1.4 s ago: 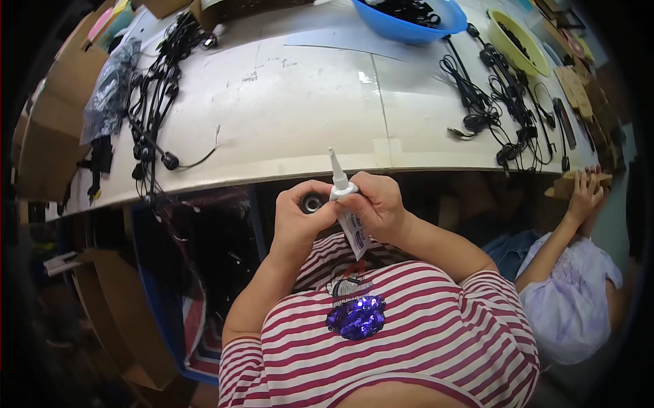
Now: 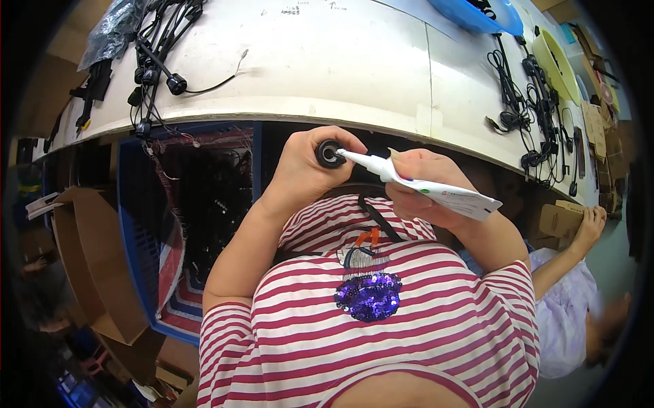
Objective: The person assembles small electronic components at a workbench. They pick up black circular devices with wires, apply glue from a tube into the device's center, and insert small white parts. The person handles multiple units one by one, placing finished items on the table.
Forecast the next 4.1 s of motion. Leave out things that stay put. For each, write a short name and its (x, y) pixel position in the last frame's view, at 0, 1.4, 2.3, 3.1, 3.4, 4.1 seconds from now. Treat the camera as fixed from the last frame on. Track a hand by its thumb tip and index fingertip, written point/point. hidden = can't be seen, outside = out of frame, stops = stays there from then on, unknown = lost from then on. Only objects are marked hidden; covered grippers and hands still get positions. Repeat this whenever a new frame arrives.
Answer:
black round lamp housing with wire: (329, 154) (331, 136) (325, 125) (332, 124) (341, 158) (346, 169)
white glue tube: (424, 187) (410, 42) (407, 20) stops
left hand: (350, 164)/(359, 154) (350, 153)/(351, 128) (360, 136)/(357, 91) (361, 149)/(362, 109) (360, 175)/(363, 142) (369, 191)/(375, 157)
right hand: (394, 149)/(397, 184) (408, 15)/(408, 28) (326, 175)/(330, 183) (329, 180)/(330, 178) (338, 170)/(341, 174) (337, 172)/(334, 175)

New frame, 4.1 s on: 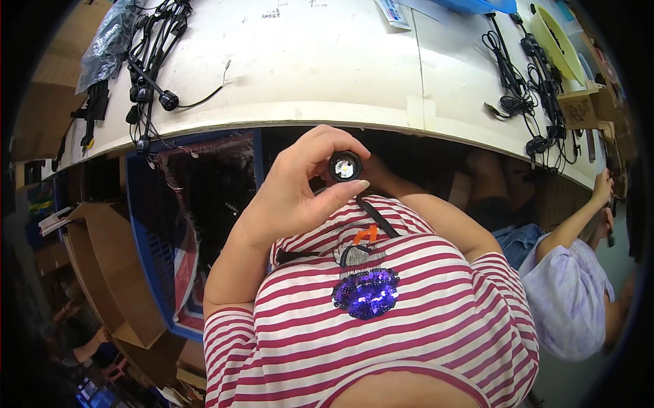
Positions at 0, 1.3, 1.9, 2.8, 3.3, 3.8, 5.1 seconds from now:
black round lamp housing with wire: (344, 167) (339, 175) (337, 164) (331, 171) (339, 184) (343, 166) (236, 128)
left hand: (358, 193)/(362, 157) (329, 185)/(350, 175) (331, 180)/(349, 161) (313, 186)/(338, 170) (326, 196)/(346, 186) (331, 190)/(353, 159) (203, 161)/(256, 108)
right hand: (339, 169)/(337, 172) (346, 181)/(342, 178) (347, 174)/(345, 175) (357, 174)/(344, 164) (358, 173)/(345, 165) (353, 170)/(343, 164) (324, 184)/(320, 183)

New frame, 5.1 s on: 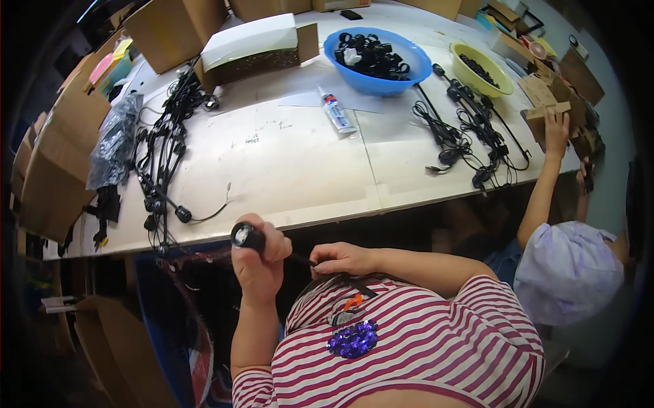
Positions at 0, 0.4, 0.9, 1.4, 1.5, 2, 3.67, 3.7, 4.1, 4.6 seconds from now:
black round lamp housing with wire: (246, 237) (230, 222) (229, 206) (230, 211) (230, 212) (230, 208) (231, 203) (230, 204) (231, 204) (254, 244)
handful of clear lenses: hidden hidden hidden hidden hidden hidden (263, 113) (261, 114) (263, 141) (264, 140)
left hand: (237, 258)/(262, 223) (221, 237)/(243, 205) (219, 215)/(242, 197) (223, 221)/(244, 208) (224, 222)/(246, 209) (220, 217)/(248, 204) (221, 214)/(249, 197) (220, 214)/(248, 197) (223, 214)/(246, 194) (260, 257)/(265, 225)
right hand: (318, 270)/(315, 270) (297, 164)/(296, 160) (275, 76)/(279, 66) unknown

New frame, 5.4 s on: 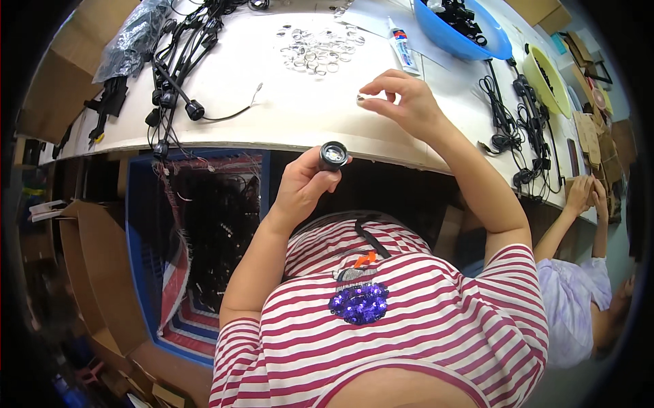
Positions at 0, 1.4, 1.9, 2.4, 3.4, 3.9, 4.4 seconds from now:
black round lamp housing with wire: (333, 155) (328, 168) (348, 153) (342, 153) (331, 174) (336, 171) (338, 167)
single clear lens: (362, 98) (330, 166) (356, 147) (346, 148) (333, 171) (338, 169) (341, 164)
handful of black plastic rings: hidden hidden (462, 26) (459, 27) (404, 82) (405, 88) (419, 86)
left hand: (338, 171)/(347, 158) (339, 185)/(344, 165) (358, 175)/(360, 154) (349, 172)/(354, 154) (344, 194)/(344, 173) (346, 192)/(350, 171) (341, 186)/(349, 167)
right hand: (366, 104)/(364, 93) (459, 40)/(460, 25) (455, 41)/(455, 34) (457, 44)/(457, 36) (405, 94)/(406, 78) (397, 88)/(395, 75) (385, 116)/(382, 114)

